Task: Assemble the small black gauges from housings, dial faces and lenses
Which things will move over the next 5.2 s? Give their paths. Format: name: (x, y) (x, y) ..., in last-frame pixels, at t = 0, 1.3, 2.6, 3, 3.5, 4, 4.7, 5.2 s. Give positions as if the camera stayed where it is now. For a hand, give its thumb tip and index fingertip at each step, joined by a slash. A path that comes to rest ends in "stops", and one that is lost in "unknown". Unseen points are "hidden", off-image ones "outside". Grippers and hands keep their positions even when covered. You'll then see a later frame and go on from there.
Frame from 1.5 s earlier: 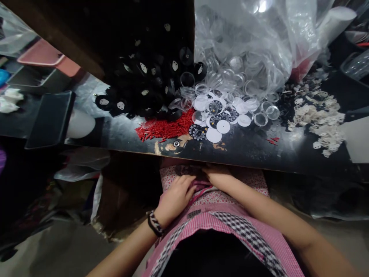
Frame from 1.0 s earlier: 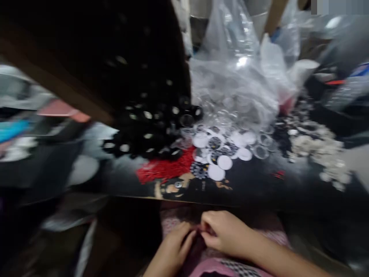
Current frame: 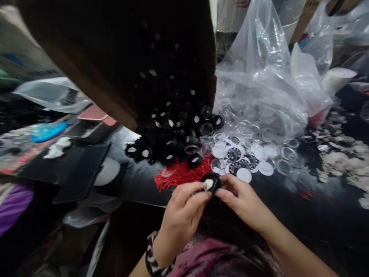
black gauge housing: (211, 183) (210, 190) (218, 204) (160, 208) (167, 204) (201, 188) (204, 199) (206, 190)
black printed dial face: hidden (224, 183) (220, 204) (163, 206) (172, 202) (204, 186) hidden hidden
left hand: (195, 194)/(202, 188) (200, 185)/(211, 176) (221, 206)/(219, 192) (164, 206)/(163, 198) (165, 204)/(168, 196) (200, 190)/(198, 180) (206, 202)/(205, 190) (206, 197)/(207, 185)
right hand: (215, 188)/(214, 185) (226, 190)/(222, 175) (225, 200)/(223, 195) (186, 196)/(187, 197) (184, 196)/(189, 198) (208, 192)/(208, 196) (214, 202)/(218, 212) (214, 193)/(213, 196)

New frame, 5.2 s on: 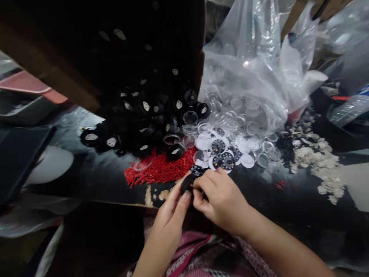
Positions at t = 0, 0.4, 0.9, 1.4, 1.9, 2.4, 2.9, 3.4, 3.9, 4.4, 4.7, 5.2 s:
black gauge housing: (188, 185) (193, 182) (193, 187) (198, 199) (187, 204) hidden hidden hidden hidden hidden hidden hidden
black gauge housing: (144, 148) (144, 148) (144, 148) (144, 148) (144, 148) (144, 148) (116, 152) (199, 201) (192, 201) (195, 189) (196, 191) (174, 205)
black printed dial face: (226, 161) (226, 161) (226, 161) (226, 161) (226, 161) (226, 161) (226, 161) (226, 161) (232, 156) (195, 188) (197, 190) (173, 204)
clear round lens: hidden (218, 156) (193, 185) (199, 196) (188, 200) hidden hidden hidden hidden hidden hidden hidden
left hand: (188, 192)/(189, 179) (187, 187)/(188, 175) (189, 186)/(196, 176) (204, 202)/(204, 183) (187, 210)/(189, 188) (113, 230)/(110, 212) (135, 157)/(112, 143) (197, 204)/(195, 191) (181, 192)/(193, 189) (186, 189)/(190, 177) (193, 196)/(194, 180) (177, 207)/(175, 195)
right hand: (197, 188)/(195, 191) (209, 162)/(208, 156) (205, 183)/(192, 173) (202, 176)/(205, 195) (179, 210)/(183, 201) (181, 204)/(175, 198) (181, 204)/(176, 202) (201, 188)/(203, 184) (227, 168)/(227, 164) (205, 182)/(202, 181) (202, 186)/(206, 185) (190, 195)/(183, 192)

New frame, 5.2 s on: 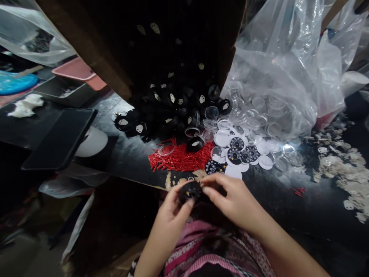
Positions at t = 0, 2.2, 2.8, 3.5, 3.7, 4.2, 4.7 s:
black gauge housing: (191, 192) (195, 169) (198, 173) (201, 184) (201, 185) (204, 177) (207, 172)
black printed dial face: (192, 192) (196, 168) (201, 173) hidden hidden hidden (208, 172)
small red gauge needle: hidden (197, 174) (203, 178) hidden hidden hidden (207, 173)
left hand: (195, 195)/(192, 183) (193, 171)/(191, 160) (200, 179)/(197, 170) (202, 190)/(202, 176) (200, 192)/(200, 176) (204, 185)/(203, 170) (199, 175)/(201, 165)
right hand: (208, 185)/(201, 181) (202, 176)/(202, 179) (208, 177)/(209, 184) (209, 188)/(214, 200) (210, 189)/(214, 200) (212, 179)/(210, 183) (237, 151)/(235, 145)

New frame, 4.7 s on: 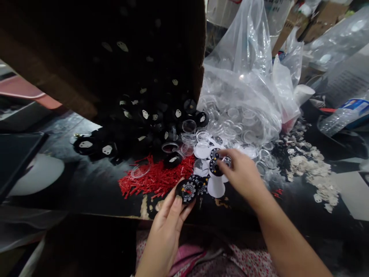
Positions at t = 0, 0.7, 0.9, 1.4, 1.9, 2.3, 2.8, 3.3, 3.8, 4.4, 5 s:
black gauge housing: (187, 191) (189, 201) (194, 205) (95, 247) hidden hidden hidden hidden hidden hidden hidden
black gauge housing: (173, 160) (173, 160) (173, 160) (173, 160) (160, 159) (189, 195) (194, 207) (189, 207) (190, 193) (198, 194) (160, 212)
black printed dial face: (188, 191) (189, 200) hidden hidden hidden hidden hidden hidden hidden hidden hidden
black printed dial face: (216, 167) (216, 167) (216, 167) (216, 167) (216, 167) (216, 167) (221, 167) (225, 167) (212, 177) (199, 194) (161, 212)
clear round lens: (223, 161) (190, 201) (195, 203) (97, 244) hidden hidden hidden hidden hidden hidden hidden
left hand: (178, 196)/(181, 184) (191, 200)/(191, 184) (202, 208)/(201, 191) (108, 249)/(101, 227) (166, 163)/(167, 155) (185, 204)/(184, 183) (189, 200)/(192, 197) (179, 197)/(191, 193) (177, 188)/(193, 183) (194, 201)/(194, 184) (159, 212)/(157, 199)
right hand: (217, 164)/(214, 158) (195, 194)/(185, 188) (198, 182)/(203, 201) (193, 191)/(190, 197) (194, 196)/(193, 204) (191, 196)/(194, 195) (219, 171)/(219, 158) (224, 170)/(221, 160) (220, 175)/(215, 173) (203, 188)/(209, 190) (184, 189)/(186, 189)

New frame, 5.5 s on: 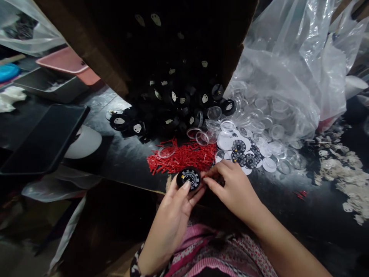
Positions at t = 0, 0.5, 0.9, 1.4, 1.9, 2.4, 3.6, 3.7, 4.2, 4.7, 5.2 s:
black gauge housing: (189, 180) (199, 179) (208, 178) (211, 183) (214, 177) (218, 177) (222, 188) (220, 186) hidden hidden hidden
black gauge housing: (137, 129) (137, 129) (137, 129) (137, 129) (137, 129) (137, 129) (137, 129) (137, 129) (137, 129) (134, 140) (198, 184)
black printed dial face: (190, 179) (202, 179) (212, 178) (215, 182) (219, 179) (222, 177) hidden hidden hidden hidden hidden
black printed dial face: hidden hidden hidden (240, 158) (240, 158) (240, 158) (240, 158) (240, 158) (240, 158) (240, 158) (250, 158)
clear round lens: hidden hidden hidden hidden hidden (265, 144) (223, 186) (221, 184) hidden hidden hidden
small red gauge needle: hidden (205, 182) (213, 184) (213, 185) (216, 181) (219, 178) hidden hidden hidden hidden hidden
right hand: (206, 177)/(208, 179) (214, 184)/(213, 187) (219, 184)/(220, 192) (219, 190)/(224, 198) (223, 179)/(221, 182) (262, 140)/(257, 136) (227, 165)/(228, 182) (226, 164)/(228, 182) (210, 184)/(209, 195) (244, 169)/(242, 157) (248, 159)/(248, 153)

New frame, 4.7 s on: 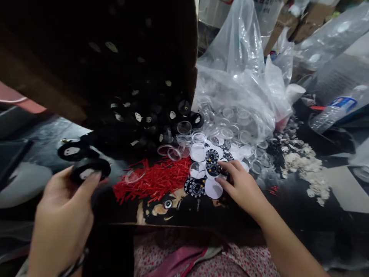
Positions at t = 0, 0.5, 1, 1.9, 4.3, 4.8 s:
black gauge housing: (91, 172) (169, 206) (183, 195) (190, 201) (176, 198) (182, 197)
black printed dial face: (214, 168) (222, 167) (206, 181) (192, 201) (178, 196) (186, 197)
left hand: (103, 175)/(103, 164) (156, 204)/(166, 189) (173, 194)/(184, 185) (188, 202)/(192, 187) (174, 198)/(172, 183) (186, 204)/(184, 193)
right hand: (218, 178)/(216, 167) (221, 168)/(221, 161) (212, 181)/(205, 175) (196, 193)/(201, 195) (190, 200)/(187, 207) (195, 202)/(195, 211)

